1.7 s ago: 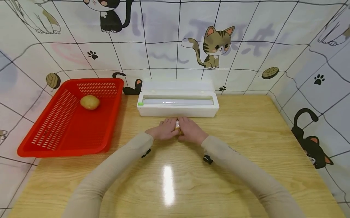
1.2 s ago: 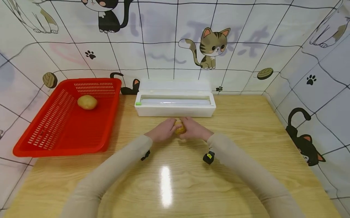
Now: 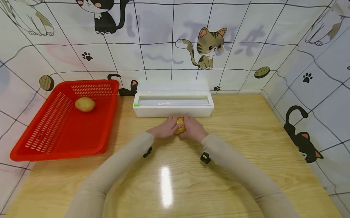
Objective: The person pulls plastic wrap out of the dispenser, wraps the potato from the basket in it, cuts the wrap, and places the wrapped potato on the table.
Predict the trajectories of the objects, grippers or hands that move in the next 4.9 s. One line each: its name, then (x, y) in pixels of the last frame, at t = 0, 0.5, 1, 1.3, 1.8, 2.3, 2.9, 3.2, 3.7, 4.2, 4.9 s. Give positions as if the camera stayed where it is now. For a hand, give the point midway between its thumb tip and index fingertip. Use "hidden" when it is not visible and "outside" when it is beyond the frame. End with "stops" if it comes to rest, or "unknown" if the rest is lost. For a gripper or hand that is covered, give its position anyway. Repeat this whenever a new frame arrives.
brown potato in plastic wrap: (180, 125) (180, 124) (179, 127) (178, 127) (178, 125) (179, 126) (225, 116) (237, 105) (241, 107) (242, 108) (245, 109)
left hand: (183, 121) (185, 119) (182, 125) (180, 126) (182, 128) (182, 126) (165, 122) (164, 124) (161, 124) (153, 111) (148, 108)
right hand: (183, 129) (181, 128) (183, 129) (180, 129) (180, 128) (179, 126) (225, 116) (239, 105) (245, 107) (240, 100) (210, 105)

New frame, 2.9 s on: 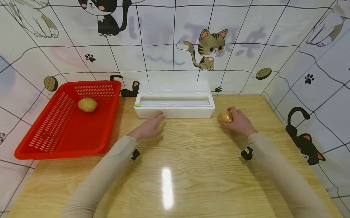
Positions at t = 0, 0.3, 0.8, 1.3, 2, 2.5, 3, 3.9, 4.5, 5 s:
brown potato in plastic wrap: (226, 117) (238, 106) (242, 108) (244, 109) stops
left hand: (166, 123) (165, 124) (162, 124) (154, 111) (149, 109) (149, 107) (149, 105) (151, 106) (150, 104) (148, 102)
right hand: (226, 117) (240, 106) (246, 108) (241, 101) (211, 106) (209, 105) stops

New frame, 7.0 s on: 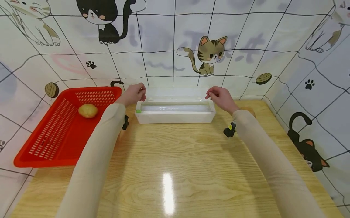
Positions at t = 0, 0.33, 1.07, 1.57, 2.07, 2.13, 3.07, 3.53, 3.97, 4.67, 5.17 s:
clear plastic wrap sheet: (176, 103) (176, 103) (175, 103) (175, 100) (175, 100) (175, 100) (174, 92) (175, 86) (174, 80) (175, 71) (176, 75)
left hand: (147, 93) (148, 94) (147, 93) (145, 87) (145, 84) (145, 83) (142, 68) (139, 57) (137, 44) (134, 23) (132, 32)
right hand: (210, 94) (206, 103) (209, 98) (209, 86) (207, 90) (207, 90) (209, 73) (211, 61) (216, 47) (222, 27) (229, 37)

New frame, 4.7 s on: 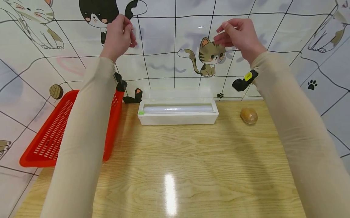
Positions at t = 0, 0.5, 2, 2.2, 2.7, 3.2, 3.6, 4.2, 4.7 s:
clear plastic wrap sheet: (176, 73) (176, 77) (180, 141) (179, 144) (178, 143) (178, 143) (177, 144) stops
left hand: (135, 26) (133, 35) (147, 168) (146, 172) (145, 176) (142, 174) (143, 175) (138, 165) (132, 124)
right hand: (222, 28) (229, 39) (217, 160) (216, 166) (217, 168) (217, 169) (217, 168) (216, 169) (217, 173)

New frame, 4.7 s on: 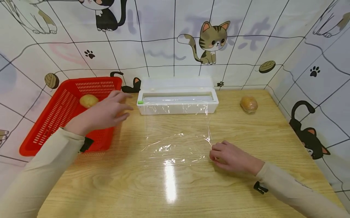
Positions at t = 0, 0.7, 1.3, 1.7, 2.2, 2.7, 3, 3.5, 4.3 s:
yellow potato: (89, 101) (90, 102) (93, 103) (95, 102) (112, 96) (151, 120) (173, 132) (184, 133) (183, 135)
left hand: (131, 113) (96, 97) (96, 102) (98, 102) (116, 96) (156, 121) (176, 133) (189, 135) (190, 134)
right hand: (216, 161) (216, 166) (216, 170) (217, 166) (217, 161) (216, 159) (215, 159) stops

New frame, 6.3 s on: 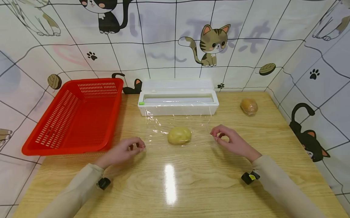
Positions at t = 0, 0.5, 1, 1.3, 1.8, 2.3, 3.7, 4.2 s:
left hand: (145, 150) (148, 135) (149, 129) stops
right hand: (217, 138) (215, 127) (215, 122) (215, 123) (214, 123) (213, 126) (213, 133) (220, 131)

